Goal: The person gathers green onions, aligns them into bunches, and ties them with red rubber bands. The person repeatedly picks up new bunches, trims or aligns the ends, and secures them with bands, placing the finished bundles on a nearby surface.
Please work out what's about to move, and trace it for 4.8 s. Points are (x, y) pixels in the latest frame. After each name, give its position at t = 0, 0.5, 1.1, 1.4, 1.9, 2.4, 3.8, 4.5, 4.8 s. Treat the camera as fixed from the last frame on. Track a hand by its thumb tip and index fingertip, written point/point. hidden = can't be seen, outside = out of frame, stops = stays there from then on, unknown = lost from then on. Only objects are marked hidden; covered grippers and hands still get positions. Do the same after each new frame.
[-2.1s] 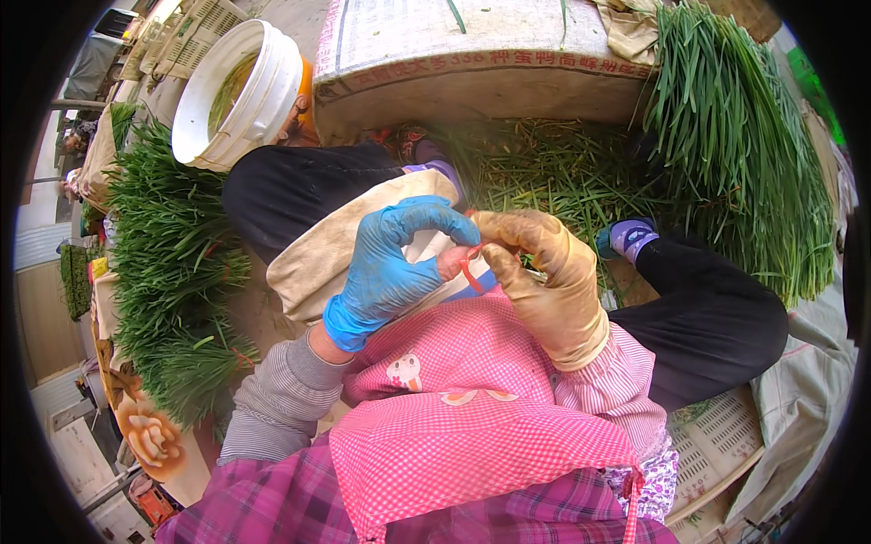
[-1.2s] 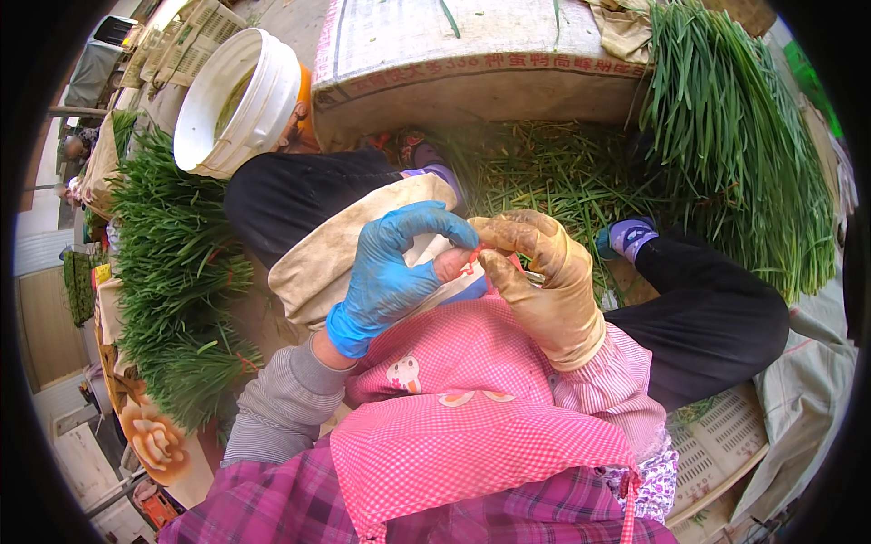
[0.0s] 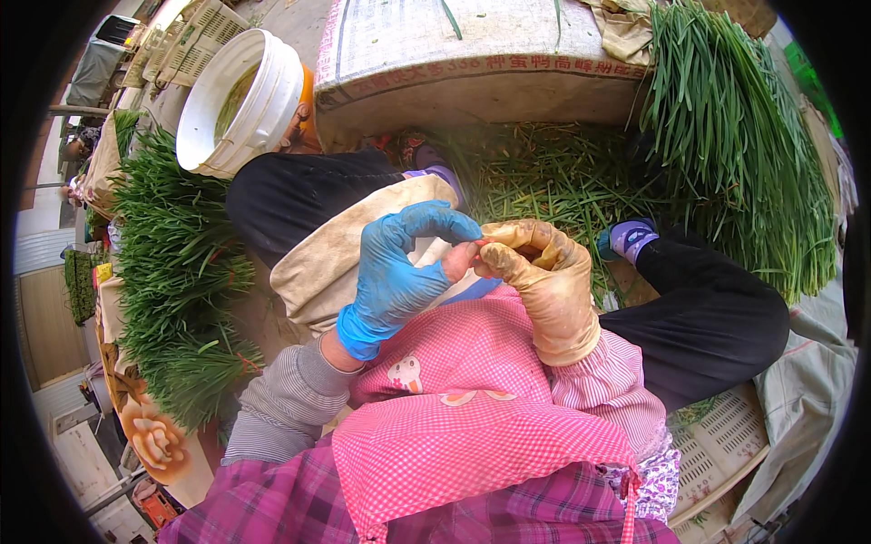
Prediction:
red plastic tie strip: (480, 249) (483, 239) (482, 240) (486, 262) (485, 247) (482, 251) (523, 208) (541, 223) (540, 202)
left hand: (470, 250)/(469, 238) (464, 256)/(475, 249) (464, 255)/(464, 241) (482, 268)/(479, 247) (471, 253)/(464, 237) (465, 258)/(467, 241) (494, 215)/(506, 195) (505, 249)/(515, 217) (507, 217)/(528, 230)
right hand: (489, 253)/(489, 235) (491, 257)/(491, 234) (492, 259)/(491, 224) (501, 249)/(495, 232) (493, 251)/(499, 226) (492, 250)/(490, 223) (571, 206)/(561, 185) (605, 199)/(589, 180) (597, 197)/(581, 178)

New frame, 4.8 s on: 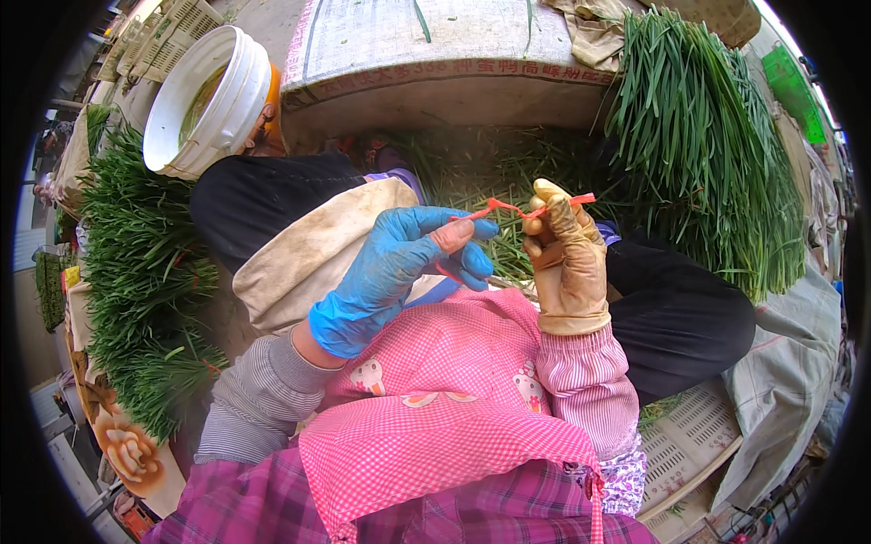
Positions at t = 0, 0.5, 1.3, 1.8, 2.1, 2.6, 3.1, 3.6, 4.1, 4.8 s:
red plastic tie strip: (501, 207) (488, 204) (488, 248) (466, 245) (471, 245) (472, 249) (460, 247) stops
left hand: (467, 222)/(488, 235) (469, 228)/(480, 243) (459, 265)/(468, 251) (445, 245)/(455, 238) (454, 254)/(455, 233) (450, 262)/(447, 249) (443, 249)/(452, 242) (445, 262)/(448, 245) (448, 263)/(452, 251) (431, 248)/(449, 238)
right hand: (558, 202)/(543, 182) (510, 254)/(524, 226) (477, 282)/(469, 278) (470, 276)/(471, 262) (472, 268)/(475, 249) (478, 269)/(481, 250) (462, 267)/(467, 246) (473, 267)/(479, 251) (472, 267)/(477, 253) (470, 267)/(473, 247)

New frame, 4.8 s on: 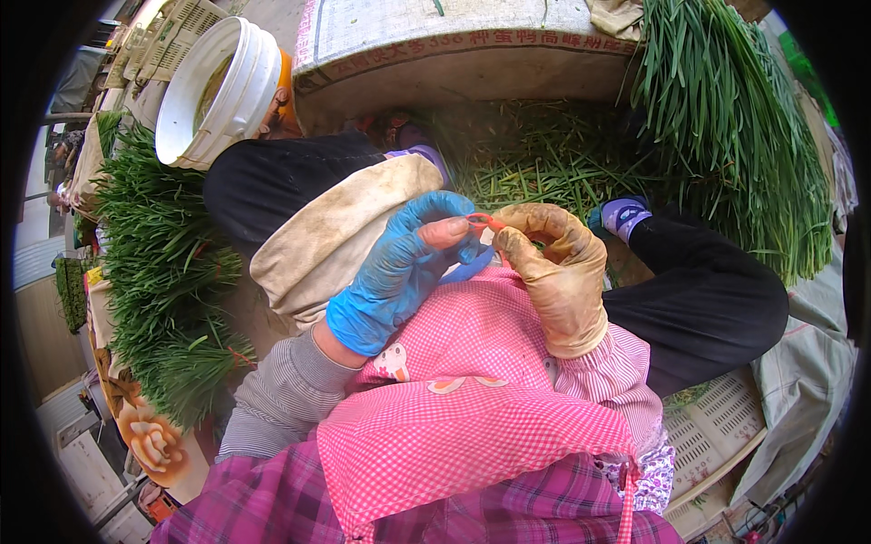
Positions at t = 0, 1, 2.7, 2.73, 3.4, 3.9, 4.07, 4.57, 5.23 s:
red plastic tie strip: (487, 223) (492, 236) (479, 227) (479, 219) (462, 200) (366, 166) (353, 148) outside (182, 64)
beige wiping cloth: (616, 16) (616, 16) (616, 16) (616, 16) (616, 16) (616, 16) (616, 16) outside outside
left hand: (455, 222)/(474, 211) (482, 235)/(479, 208) (472, 237)/(467, 217) (472, 234)/(467, 215) (415, 162)/(441, 144) (333, 99)/(371, 71) (336, 50)/(378, 30) outside (190, 54)/(178, 34)
right hand: (498, 242)/(500, 220) (493, 237)/(493, 217) (501, 224)/(494, 207) (510, 220)/(500, 202) (520, 235)/(493, 210) (477, 292)/(449, 285) (475, 298)/(442, 280) (597, 19)/outside outside

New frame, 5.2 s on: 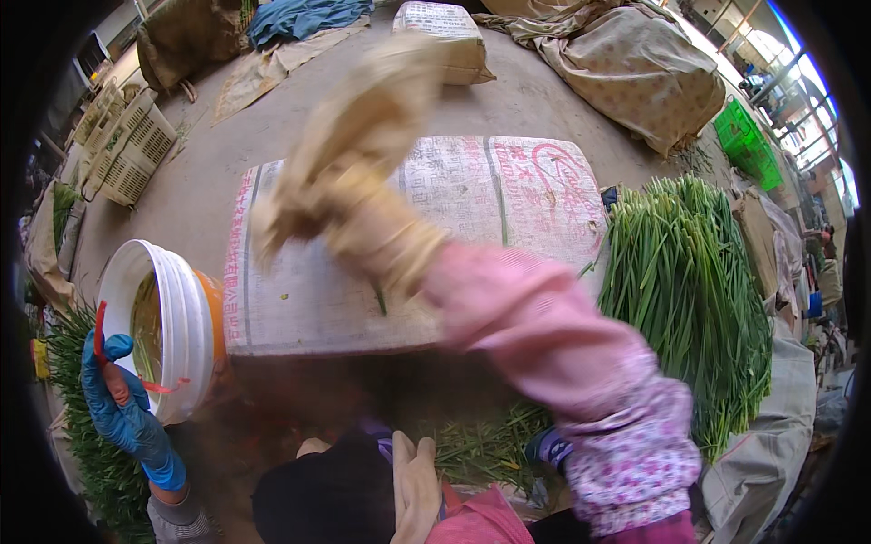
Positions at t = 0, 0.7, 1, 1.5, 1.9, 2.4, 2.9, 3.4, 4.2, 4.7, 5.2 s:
red plastic tie strip: (112, 363) (357, 273) (393, 278) (369, 286) stops
beige wiping cloth: (354, 129) (574, 213) (596, 295) (607, 518) outside outside outside outside outside (700, 177) (548, 166)
left hand: (117, 368)/(93, 331) (397, 288)/(399, 274) (391, 299)/(381, 234) outside/(493, 446) outside outside outside outside outside (461, 533)/(513, 511) (441, 541)/(486, 521)
right hand: (336, 216)/(317, 204) (560, 260)/(563, 232) (635, 268)/(611, 251) (661, 468)/(637, 447) (656, 507)/(622, 483) outside/(531, 521) outside/(506, 528) outside/(479, 537) outside/(466, 530) (793, 188)/(772, 140) (532, 215)/(534, 174)

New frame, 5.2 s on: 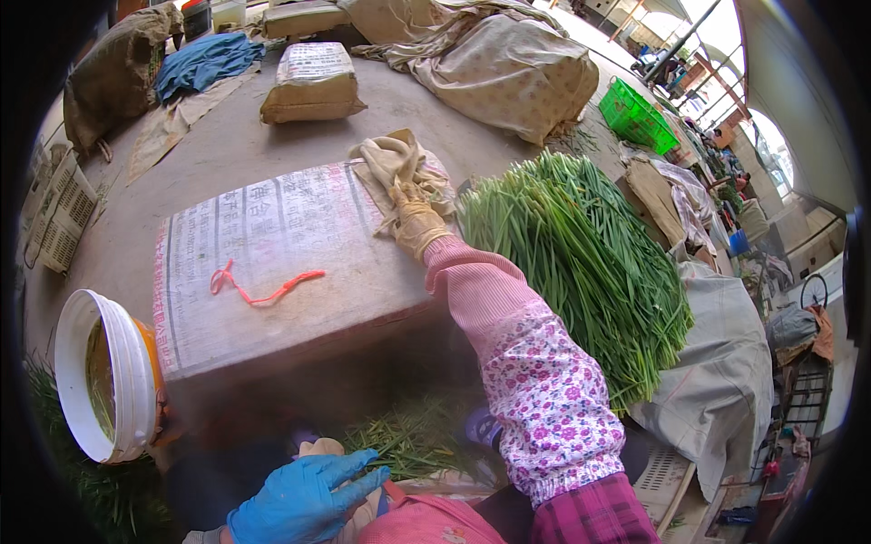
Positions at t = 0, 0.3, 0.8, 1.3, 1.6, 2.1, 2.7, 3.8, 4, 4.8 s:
bunch of green onions: hidden hidden (588, 228) (692, 257) (543, 421) (381, 468) (338, 429) (351, 437) (364, 440) (387, 446)
left hand: (360, 503)/(388, 473) (364, 505)/(392, 478) (368, 488)/(393, 461) (362, 487)/(379, 455) (452, 537)/(373, 401) (400, 502)/(402, 474) (361, 455)/(356, 451) (378, 456)/(378, 447) (393, 465)/(389, 453) (403, 477)/(398, 454)
right hand: (395, 219)/(391, 184) (486, 204)/(509, 154) (567, 207)/(571, 187) (694, 189)/(701, 175) (547, 362)/(548, 340) (469, 382)/(436, 345) (462, 380)/(457, 361) (455, 404)/(450, 389) (424, 428)/(421, 415) (443, 420)/(431, 400)

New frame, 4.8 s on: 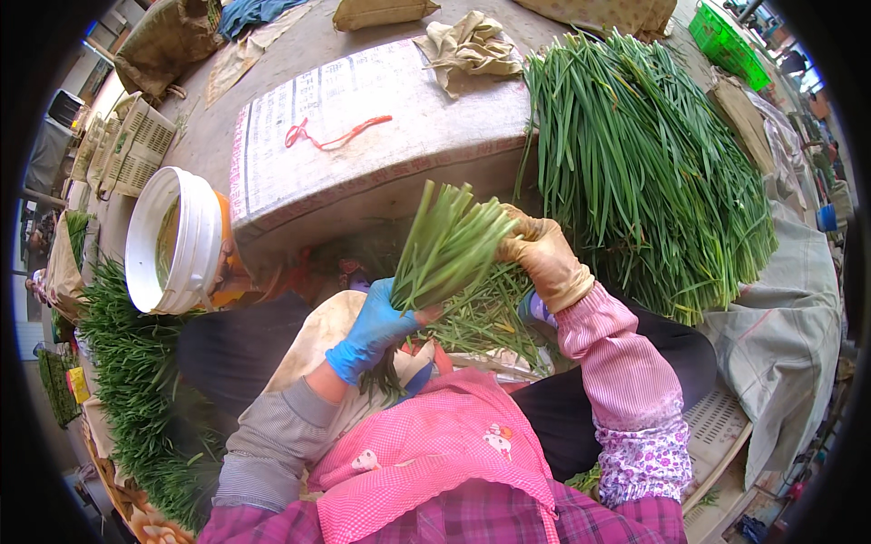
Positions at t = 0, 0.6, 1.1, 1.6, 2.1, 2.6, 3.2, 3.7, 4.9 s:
bunch of green onions: (429, 272) (400, 263) (416, 280) (425, 303) (434, 296) (437, 307) (433, 307) (428, 288) (410, 273)
left hand: (438, 307)/(441, 288) (417, 291)/(416, 275) (416, 289)/(419, 292) (430, 306)/(434, 302) (427, 311)/(435, 302) (429, 324)/(439, 307) (414, 323)/(425, 311) (428, 303)/(429, 299) (407, 296)/(415, 282)
right hand: (492, 249)/(484, 229) (521, 221)/(515, 192) (569, 187)/(569, 179) (474, 247)/(468, 239) (493, 242)/(490, 213) (484, 261)/(477, 229) (488, 264)/(479, 208) (499, 250)/(499, 218) (539, 214)/(526, 204)

